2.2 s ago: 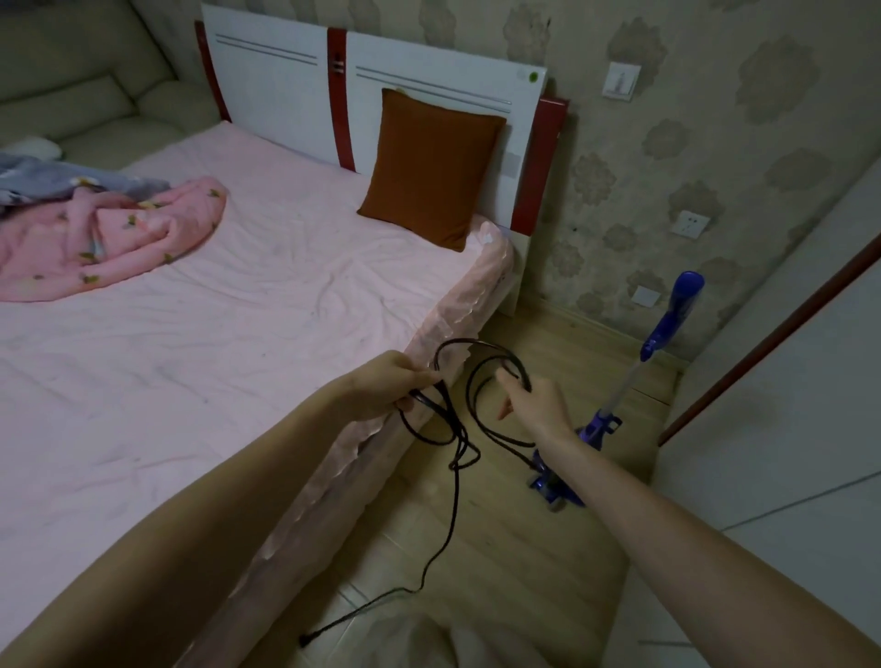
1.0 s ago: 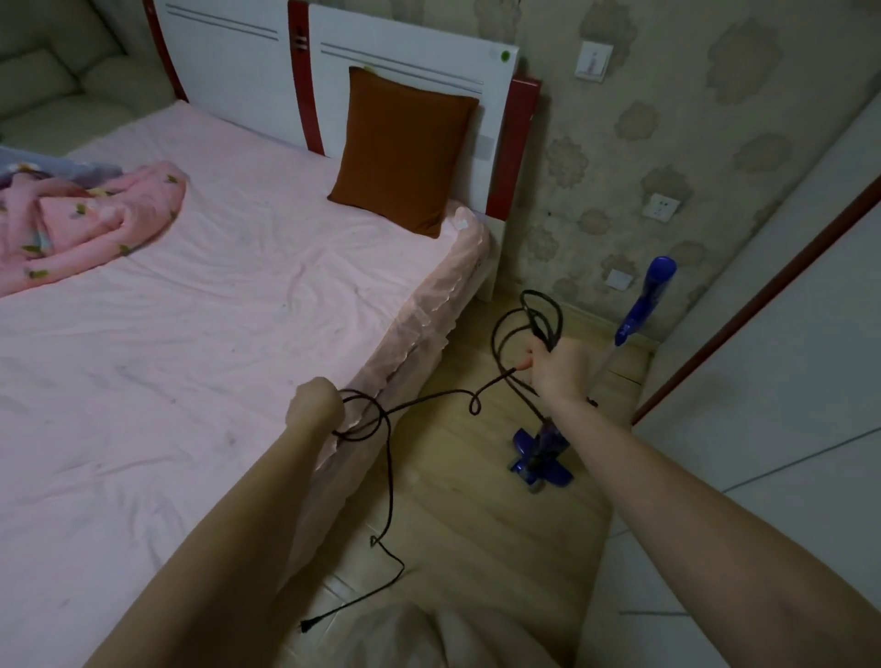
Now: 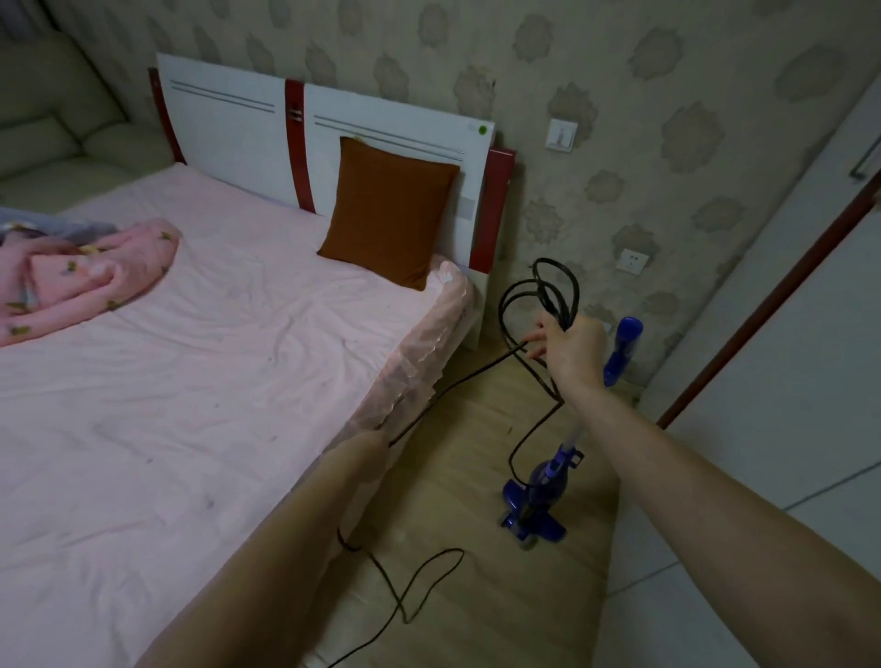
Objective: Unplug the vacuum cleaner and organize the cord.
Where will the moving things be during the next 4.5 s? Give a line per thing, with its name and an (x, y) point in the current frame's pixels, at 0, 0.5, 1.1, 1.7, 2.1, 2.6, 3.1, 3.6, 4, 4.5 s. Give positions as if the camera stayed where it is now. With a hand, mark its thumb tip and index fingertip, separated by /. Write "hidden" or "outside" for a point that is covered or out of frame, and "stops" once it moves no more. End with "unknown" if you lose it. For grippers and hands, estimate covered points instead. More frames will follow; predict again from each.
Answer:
black power cord: (530, 337) (480, 362) (510, 349) (448, 415) (461, 411) (521, 403) (458, 427) (472, 416) (463, 415) (480, 445)
left hand: (391, 456)/(387, 443) (475, 389)/(485, 373) unknown
right hand: (546, 311)/(536, 321) (474, 345)/(469, 363) (555, 308)/(543, 325) (444, 384)/(448, 393) (467, 382)/(476, 395) (532, 373)/(539, 392) (468, 393)/(454, 400) (485, 383)/(488, 400) (475, 380)/(464, 398) (483, 399)/(491, 422)

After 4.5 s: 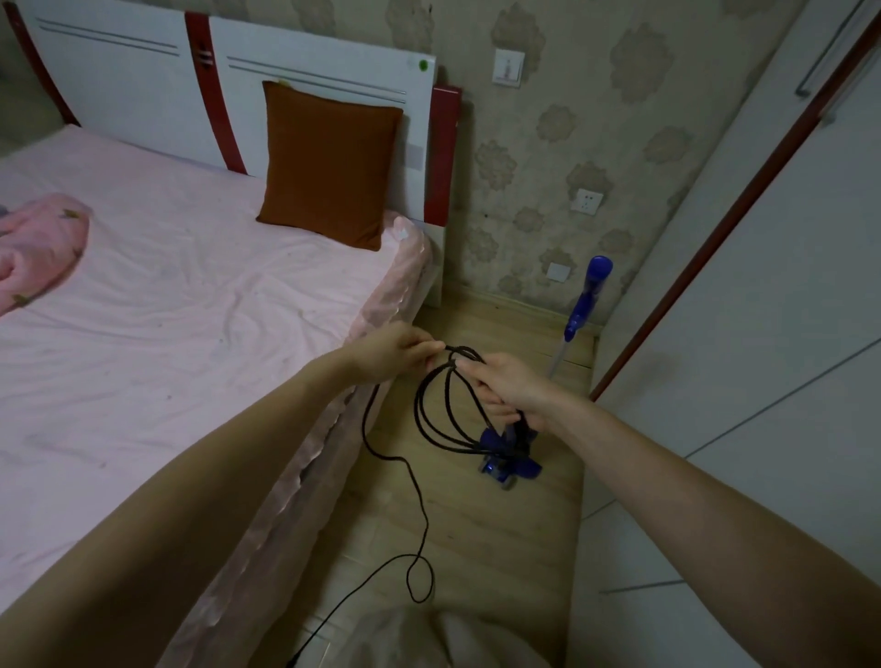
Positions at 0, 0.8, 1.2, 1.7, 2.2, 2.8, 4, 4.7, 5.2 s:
black power cord: (461, 406) (465, 301) (472, 298) (502, 352) (442, 404) (461, 394) (511, 342) (581, 341) (474, 333)
left hand: (442, 341)/(428, 369) (446, 323)/(437, 348) (439, 355)/(451, 375) (391, 450)/(384, 464) (427, 351)/(412, 365) (398, 363)/(409, 358) (394, 371)/(403, 388) (347, 332)/(343, 359) (407, 381)/(419, 370)
right hand: (459, 359)/(470, 381) (458, 289)/(457, 325) (455, 293)/(458, 295) (526, 296)/(512, 323) (445, 382)/(445, 393) (466, 353)/(483, 374) (517, 322)/(523, 339) (598, 322)/(596, 334) (483, 310)/(475, 316)

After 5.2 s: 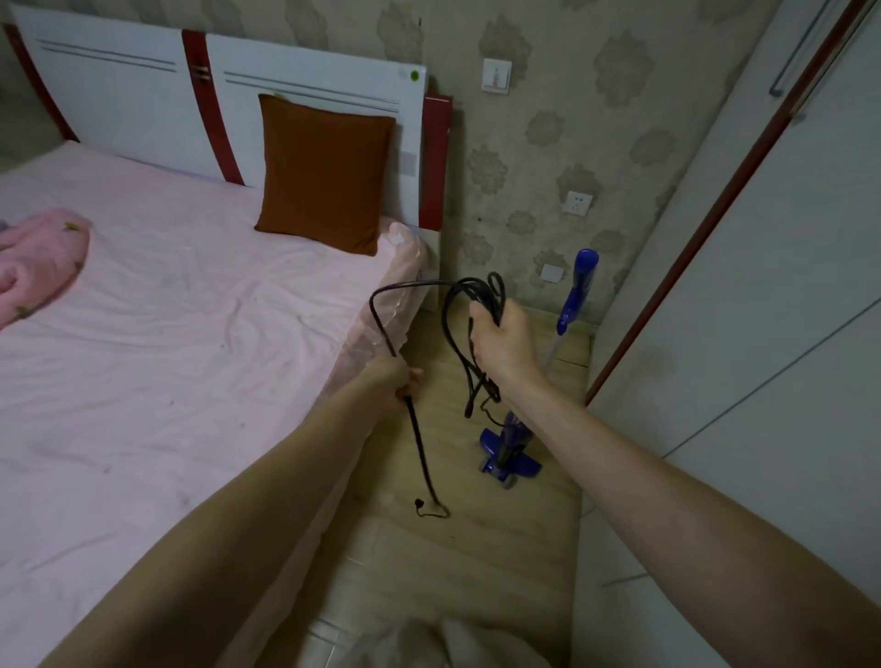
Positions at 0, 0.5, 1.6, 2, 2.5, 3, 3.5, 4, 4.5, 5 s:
black power cord: (468, 324) (499, 334) (489, 360) (474, 372) (470, 380) (519, 351) (447, 342) (529, 320) (513, 379) (460, 395)
left hand: (405, 372)/(417, 361) (388, 439)/(393, 442) (456, 392)/(451, 391) (416, 369)/(410, 380) (452, 349)/(438, 360) (329, 364)/(337, 385) (459, 342)/(464, 384) (376, 395)/(376, 405) (416, 415)/(407, 438) (464, 369)/(452, 393)
right hand: (476, 301)/(469, 306) (509, 308)/(505, 313) (484, 328)/(472, 343) (479, 342)/(476, 358) (466, 339)/(457, 354) (522, 318)/(531, 337) (444, 321)/(446, 340) (525, 306)/(532, 311) (523, 328)/(513, 340) (451, 355)/(448, 375)

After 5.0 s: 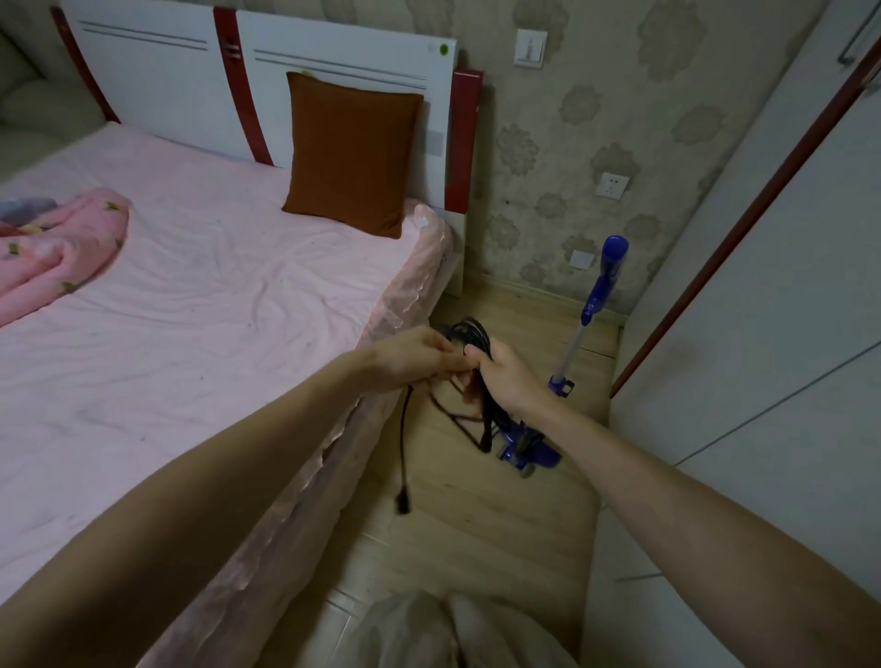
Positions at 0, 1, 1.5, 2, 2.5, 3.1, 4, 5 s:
black power cord: (472, 386) (536, 444) (538, 375) (508, 349) (471, 325) (545, 343) (582, 317) (595, 323)
blue stick vacuum cleaner: (560, 384) (560, 384) (560, 384) (560, 384) (563, 372) (569, 359) stops
left hand: (477, 360)/(464, 384) (549, 375)/(531, 401) (573, 333)/(557, 353) (537, 321)/(515, 334) (504, 307)/(481, 315) (578, 326)/(566, 334) (583, 278)/(586, 288) (595, 293)/(586, 271)
right hand: (466, 345)/(461, 364) (555, 377)/(560, 403) (614, 331)/(597, 347) (589, 303)/(562, 318) (588, 307)/(595, 305) (605, 321)/(572, 340) (609, 292)/(600, 303) (607, 293)/(605, 301)

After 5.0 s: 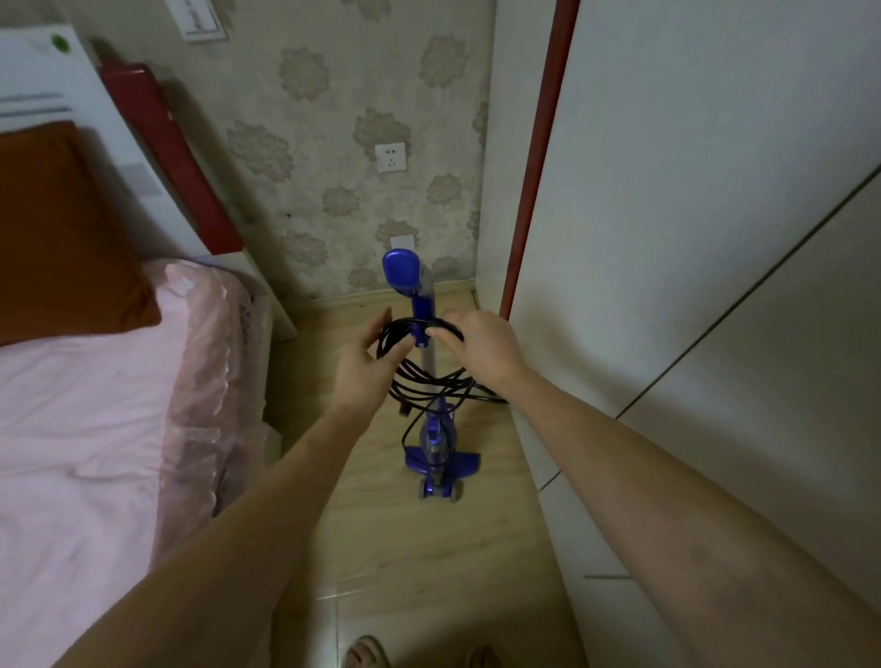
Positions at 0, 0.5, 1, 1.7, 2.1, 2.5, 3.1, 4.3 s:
black power cord: (434, 372) (402, 373) (366, 375) (246, 657) hidden hidden hidden hidden
blue stick vacuum cleaner: (434, 388) (424, 398) (401, 410) (465, 550) outside hidden hidden hidden
left hand: (412, 337)/(389, 307) (393, 256)/(399, 277) (327, 208)/(324, 241) unknown
right hand: (428, 326)/(433, 333) (418, 354)/(422, 349) (446, 352)/(456, 313) (430, 604)/(428, 517) unknown

